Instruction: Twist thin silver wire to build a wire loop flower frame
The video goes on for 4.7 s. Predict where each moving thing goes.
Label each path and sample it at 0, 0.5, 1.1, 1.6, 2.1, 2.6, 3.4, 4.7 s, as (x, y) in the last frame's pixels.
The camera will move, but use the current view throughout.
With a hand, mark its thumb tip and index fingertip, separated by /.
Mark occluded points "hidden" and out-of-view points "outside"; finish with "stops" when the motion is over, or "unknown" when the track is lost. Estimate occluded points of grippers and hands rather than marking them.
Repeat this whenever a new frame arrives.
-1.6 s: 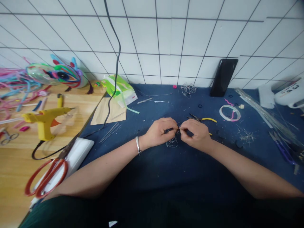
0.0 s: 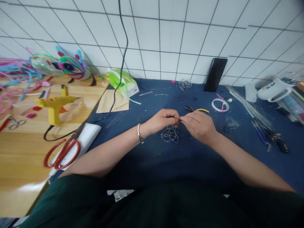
round silver wire wheel frame: (170, 133) (172, 132) (153, 119) (152, 121) (148, 120) (147, 118) (148, 117) (158, 123)
silver wire flower with looped petals: (170, 135) (169, 117) (169, 117) (169, 117) (169, 117) (167, 118) (170, 121) (162, 124)
left hand: (178, 122)/(178, 124) (171, 142)/(173, 138) (150, 116)/(152, 115) (149, 116)/(151, 115) (147, 111)/(146, 111) (144, 111)/(144, 109) (144, 111)/(145, 110) (156, 117)/(155, 115)
right hand: (185, 123)/(179, 120) (187, 126)/(185, 126) (185, 129)/(183, 128) (184, 128)/(182, 127) (181, 125)/(179, 124) (175, 112)/(170, 114) (167, 111)/(166, 112) (162, 113)/(162, 115)

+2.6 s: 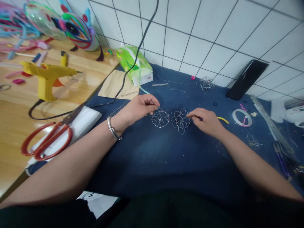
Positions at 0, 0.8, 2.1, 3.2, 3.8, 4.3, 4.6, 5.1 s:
round silver wire wheel frame: (160, 118) (162, 117) (175, 129) (175, 132) stops
silver wire flower with looped petals: (181, 121) (183, 125) (175, 129) (175, 131) (174, 131) (174, 132) stops
left hand: (159, 109)/(159, 107) (159, 108)/(160, 107) (174, 121)/(173, 119) (173, 120)/(172, 119) (173, 121)/(174, 119) (173, 121)/(175, 119) (173, 123)/(175, 123) (172, 123)/(171, 127)
right hand: (195, 118)/(188, 118) (184, 114)/(182, 114) (182, 118)/(181, 120) (182, 123)/(176, 124) (181, 123)/(174, 118) (179, 119)/(177, 122) (179, 120)/(176, 122) (180, 122)/(174, 121)

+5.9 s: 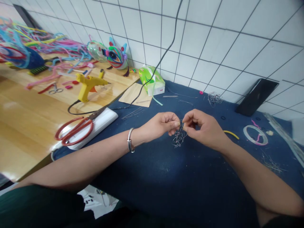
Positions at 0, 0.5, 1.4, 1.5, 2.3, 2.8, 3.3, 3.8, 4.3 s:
round silver wire wheel frame: (179, 136) (177, 140) (185, 136) (187, 137) (188, 124) (190, 123) (195, 126) (191, 128) (197, 129)
silver wire flower with looped petals: (180, 138) (178, 142) (186, 138) (189, 139) (188, 126) (191, 125) (195, 128) (192, 130) (198, 131)
left hand: (181, 124)/(179, 126) (179, 130)/(179, 132) (182, 129)/(181, 132) (186, 129)/(184, 131) (193, 115)/(186, 114) (194, 115)/(185, 113) (197, 117)/(193, 112) (190, 111)/(190, 111) (193, 113)/(192, 114)
right hand: (188, 128)/(185, 124) (187, 133)/(183, 131) (188, 130)/(187, 132) (191, 127)/(191, 131) (197, 118)/(195, 122) (197, 118)/(193, 111) (201, 116)/(198, 118) (198, 118)/(199, 119) (199, 116)/(198, 119)

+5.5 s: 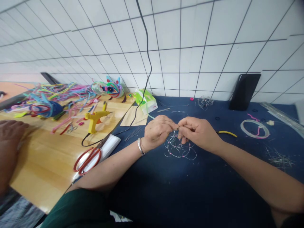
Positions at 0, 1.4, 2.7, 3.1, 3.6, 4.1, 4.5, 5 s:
round silver wire wheel frame: (179, 145) (173, 120) (178, 137) (175, 137) (176, 137) (173, 134) (174, 134) (175, 139)
silver wire flower with looped petals: (180, 147) (175, 121) (179, 138) (176, 138) (177, 139) (174, 135) (175, 135) (176, 141)
left hand: (172, 128)/(172, 133) (160, 122)/(164, 125) (177, 130)/(177, 130) (176, 127)/(176, 127) (175, 130)/(175, 130) (175, 127)/(173, 126) (174, 126)/(176, 128) (174, 124)/(172, 124)
right hand: (180, 129)/(178, 132) (187, 124)/(184, 126) (181, 129)/(179, 129) (181, 129)/(180, 131) (179, 127)/(178, 128) (182, 129)/(180, 133) (180, 130)/(179, 135) (180, 131)/(178, 133)

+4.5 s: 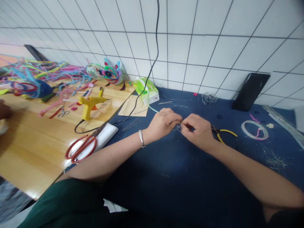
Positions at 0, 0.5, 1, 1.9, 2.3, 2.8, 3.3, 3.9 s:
round silver wire wheel frame: (178, 128) (179, 133) (177, 138) (177, 137) (182, 142) (183, 147) (188, 144) (185, 138)
silver wire flower with looped petals: (179, 129) (180, 135) (178, 140) (178, 138) (182, 143) (183, 148) (189, 146) (186, 139)
left hand: (178, 120)/(181, 122) (179, 118)/(176, 118) (178, 118)/(176, 116) (185, 126)/(183, 121) (187, 130)/(187, 128) (187, 132)/(184, 131) (186, 129)/(183, 129) (184, 125)/(182, 125)
right hand: (185, 125)/(184, 130) (185, 126)/(182, 128) (186, 118)/(185, 119) (187, 126)/(187, 126) (188, 126)/(187, 126) (186, 127)/(186, 127) (187, 125)/(185, 124) (186, 130)/(187, 132)

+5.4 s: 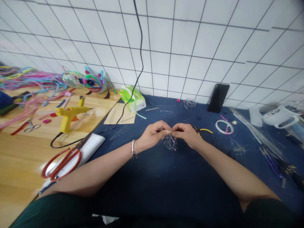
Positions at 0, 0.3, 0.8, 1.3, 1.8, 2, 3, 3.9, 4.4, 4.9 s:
round silver wire wheel frame: (170, 142) (169, 141) (169, 139) (168, 140) (170, 140) (170, 140) (169, 142) (161, 146) (161, 146) (165, 143)
silver wire flower with looped petals: (171, 143) (170, 142) (170, 140) (169, 141) (171, 142) (171, 141) (170, 143) (163, 149) (163, 149) (167, 145)
left hand: (170, 131)/(169, 132) (169, 128)/(165, 126) (166, 130)/(169, 132) (168, 131)/(172, 133) (168, 131)/(168, 134) (168, 132)/(168, 135) (170, 133)/(167, 131) stops

